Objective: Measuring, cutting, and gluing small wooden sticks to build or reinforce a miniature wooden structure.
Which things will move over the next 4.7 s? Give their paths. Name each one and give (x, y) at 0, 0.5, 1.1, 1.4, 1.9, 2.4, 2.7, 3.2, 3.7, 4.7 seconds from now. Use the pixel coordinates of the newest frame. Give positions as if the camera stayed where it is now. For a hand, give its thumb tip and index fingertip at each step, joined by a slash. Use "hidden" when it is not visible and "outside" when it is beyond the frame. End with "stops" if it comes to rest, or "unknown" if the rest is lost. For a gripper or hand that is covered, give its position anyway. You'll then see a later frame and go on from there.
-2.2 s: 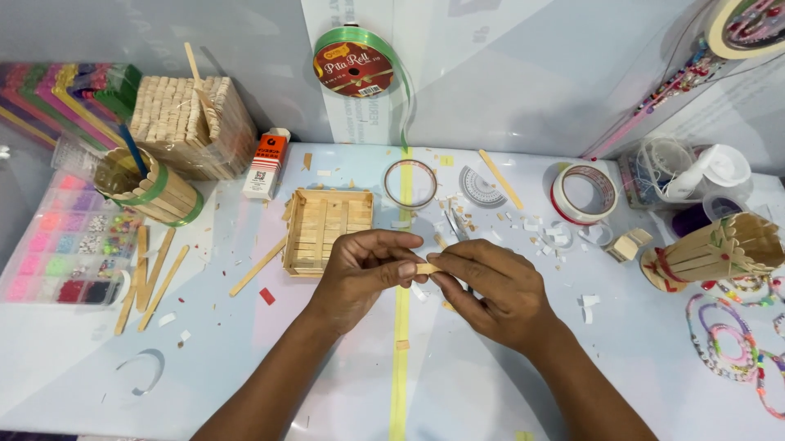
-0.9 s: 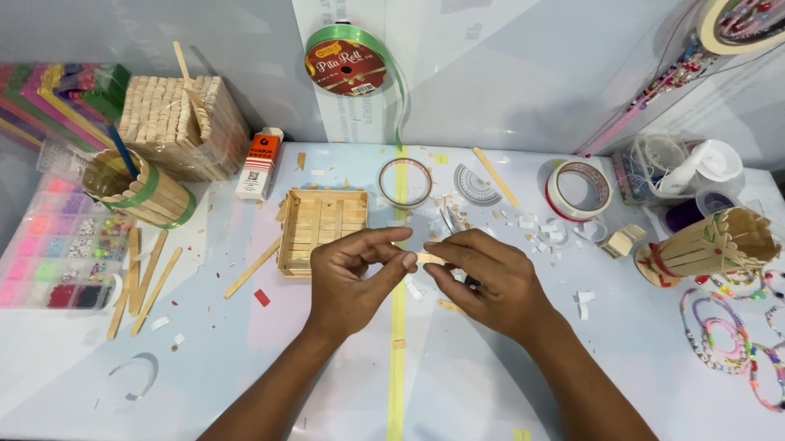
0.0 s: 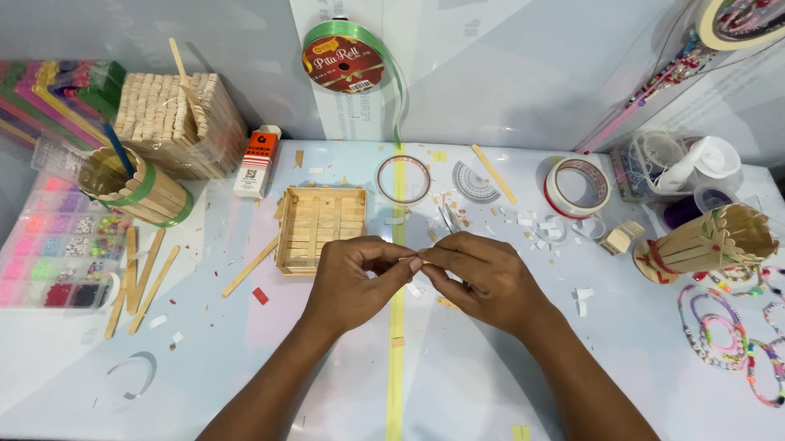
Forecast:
black-handled scissors: (450, 225) (450, 225) (469, 260) (469, 253) (462, 289) (438, 303) (436, 288) (430, 282) stops
short wooden craft stick: (424, 256) (428, 261) (414, 223) (411, 218) (388, 197) (433, 234) (437, 238) (440, 241) (441, 242) (440, 247)
left hand: (413, 262)/(419, 256) (409, 264)/(415, 262) (384, 236)/(387, 238) (375, 235)/(381, 233) (354, 217)/(361, 212) (403, 244)/(408, 242) (409, 247)/(413, 245) (412, 249)/(414, 248) stops
right hand: (426, 264)/(419, 259) (423, 266)/(415, 255) (476, 294)/(483, 263) (475, 283)/(481, 255) (459, 332)/(452, 293) (429, 330)/(427, 313) (427, 315)/(425, 298) (423, 310)/(420, 296) (421, 309)/(419, 294) (414, 309)/(419, 304)

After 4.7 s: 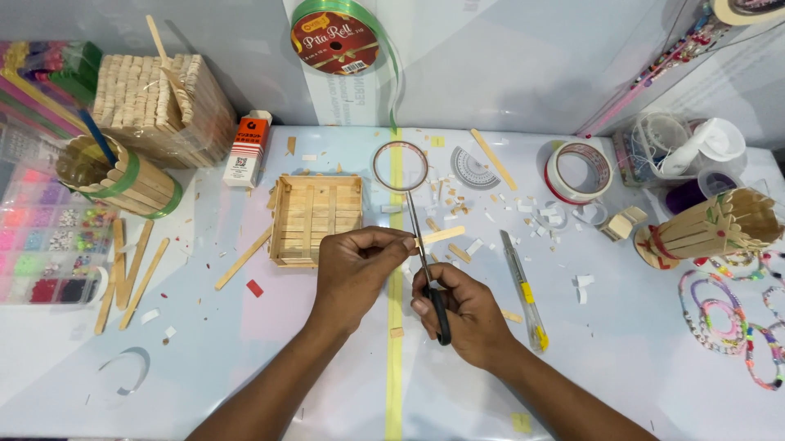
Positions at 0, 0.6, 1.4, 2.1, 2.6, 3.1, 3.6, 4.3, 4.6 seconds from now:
black-handled scissors: (428, 274) (426, 290) (428, 294) (435, 298) (437, 301) (447, 290) (466, 261) (447, 283) (447, 283)
short wooden craft stick: (439, 236) (437, 254) (437, 258) (439, 263) (441, 266) (417, 208) stops
small cut wooden piece: hidden hidden hidden hidden hidden (415, 256) (381, 215) (403, 232) (397, 236)
left hand: (412, 241)/(415, 242) (414, 252)/(415, 260) (415, 256)/(416, 264) (417, 263)/(421, 270) (418, 267)/(423, 275) (414, 251)/(415, 260) (377, 217)/(382, 215) (394, 235)/(401, 231) (394, 237)/(401, 236)
right hand: (413, 301)/(418, 295) (407, 305)/(410, 309) (407, 308)/(411, 313) (408, 313)/(425, 317) (409, 320)/(428, 316) (411, 310)/(435, 306) (488, 282)/(486, 263) (435, 249)/(429, 226) (409, 238)/(401, 232)

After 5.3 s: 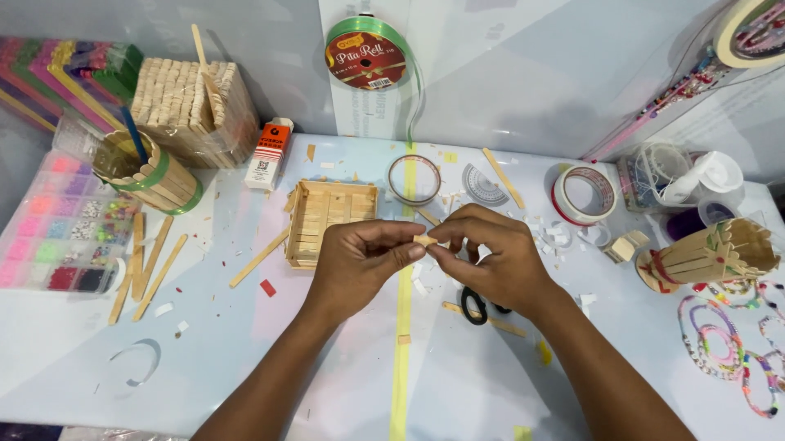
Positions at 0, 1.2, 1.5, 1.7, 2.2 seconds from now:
short wooden craft stick: (429, 218) (434, 222) (430, 224) (434, 222) (469, 208)
small cut wooden piece: (424, 240) (399, 271) hidden hidden hidden
left hand: (424, 248)/(422, 227) (389, 280)/(391, 268) (392, 277)/(394, 261) (401, 267)/(399, 248) (410, 252)/(408, 241)
right hand: (433, 249)/(430, 240) (437, 224)/(435, 219) (428, 229)/(432, 224) (434, 224)/(434, 214) (467, 208)/(476, 207)

